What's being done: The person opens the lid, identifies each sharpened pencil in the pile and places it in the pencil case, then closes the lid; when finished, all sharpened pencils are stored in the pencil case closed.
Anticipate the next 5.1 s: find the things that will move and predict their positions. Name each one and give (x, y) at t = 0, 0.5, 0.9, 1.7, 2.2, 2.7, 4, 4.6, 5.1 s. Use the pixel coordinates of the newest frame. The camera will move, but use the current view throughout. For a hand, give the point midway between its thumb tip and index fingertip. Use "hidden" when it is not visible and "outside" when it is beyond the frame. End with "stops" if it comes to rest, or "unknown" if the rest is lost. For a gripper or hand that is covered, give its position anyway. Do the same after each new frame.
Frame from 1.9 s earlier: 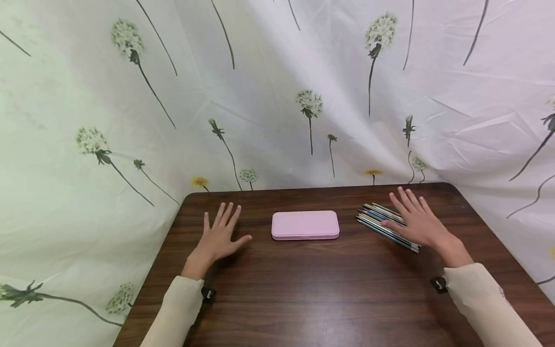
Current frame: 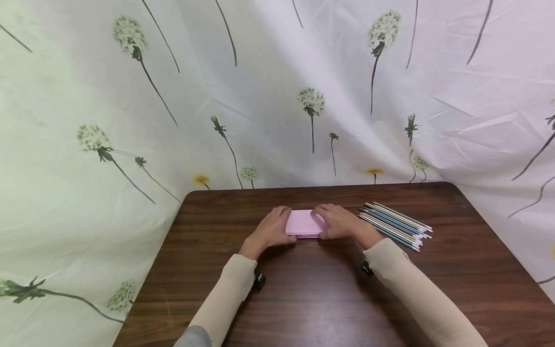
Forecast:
left hand: (282, 223) (284, 223) (284, 224) (273, 220) (269, 222) stops
right hand: (304, 225) (304, 226) (305, 224) (308, 215) (317, 189) (324, 190) (330, 190) (364, 189) (402, 199)

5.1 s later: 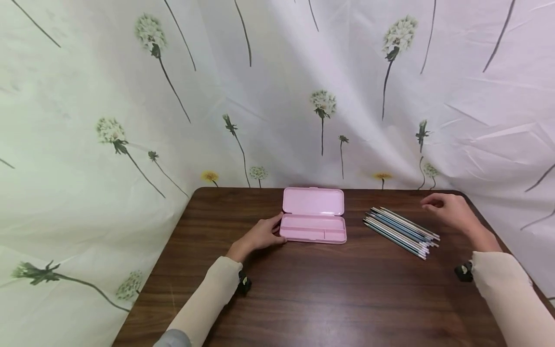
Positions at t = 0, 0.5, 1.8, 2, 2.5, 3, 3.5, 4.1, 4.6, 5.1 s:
light teal pencil: hidden hidden (408, 214) (408, 214) (398, 199) (370, 188) (340, 188) (316, 200) (311, 213) (312, 223)
right hand: (410, 205) (421, 225) (420, 227) (420, 225) (410, 210) (383, 195) (356, 192) (332, 203) (325, 215) (322, 223)

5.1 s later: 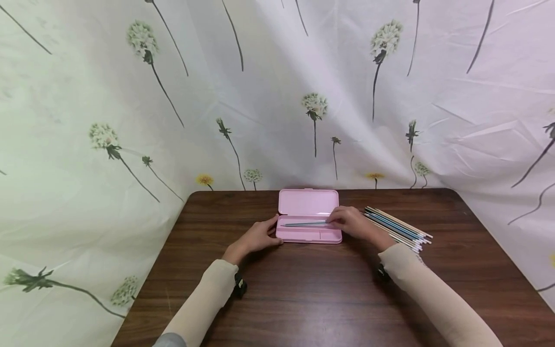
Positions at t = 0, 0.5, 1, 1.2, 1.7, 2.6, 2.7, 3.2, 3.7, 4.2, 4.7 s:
right hand: (317, 224) (316, 228) (317, 227) (321, 220) (340, 206) (395, 208) (400, 209) (412, 222) (415, 234) stops

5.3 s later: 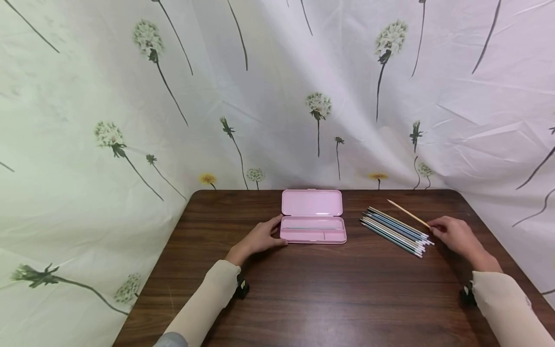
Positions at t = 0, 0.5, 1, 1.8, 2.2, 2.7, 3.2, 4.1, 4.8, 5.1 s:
yellow pencil: (410, 214) (399, 202) (378, 190) (335, 187) (319, 199) (314, 211) (311, 222) (309, 228) stops
right hand: (419, 228) (412, 213) (389, 198) (349, 192) (334, 200) (326, 211) (320, 220) (318, 228) (333, 215) (354, 210)

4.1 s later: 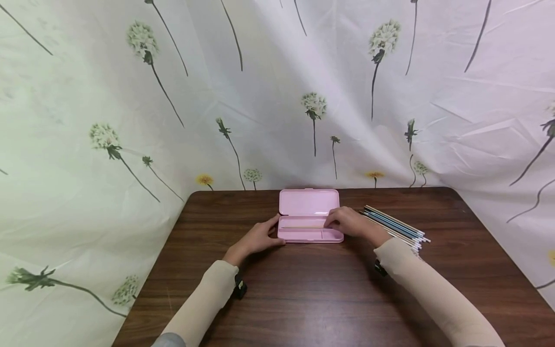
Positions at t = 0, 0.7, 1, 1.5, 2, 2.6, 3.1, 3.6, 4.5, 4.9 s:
green striped pencil: hidden hidden hidden hidden hidden hidden (397, 223) (396, 223) (394, 218) (385, 207)
right hand: (316, 227) (330, 214) (350, 209) (384, 210) (406, 223) (414, 238) (413, 239) (411, 238) (410, 230) (399, 217)

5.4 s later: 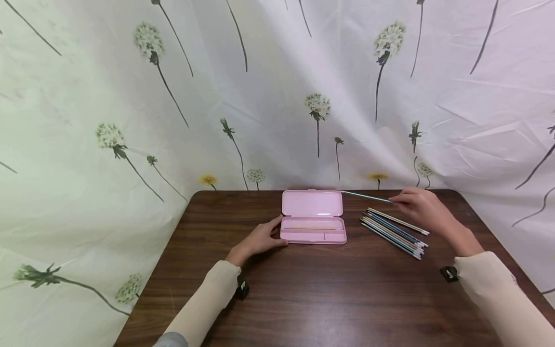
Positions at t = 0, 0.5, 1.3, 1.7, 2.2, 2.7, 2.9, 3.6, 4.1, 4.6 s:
green striped pencil: (367, 197) (348, 194) (319, 199) (315, 206) (311, 216) (311, 224) stops
right hand: (381, 204) (363, 199) (336, 200) (329, 207) (322, 215) (318, 224) (319, 225) (320, 224) (336, 212) (370, 210)

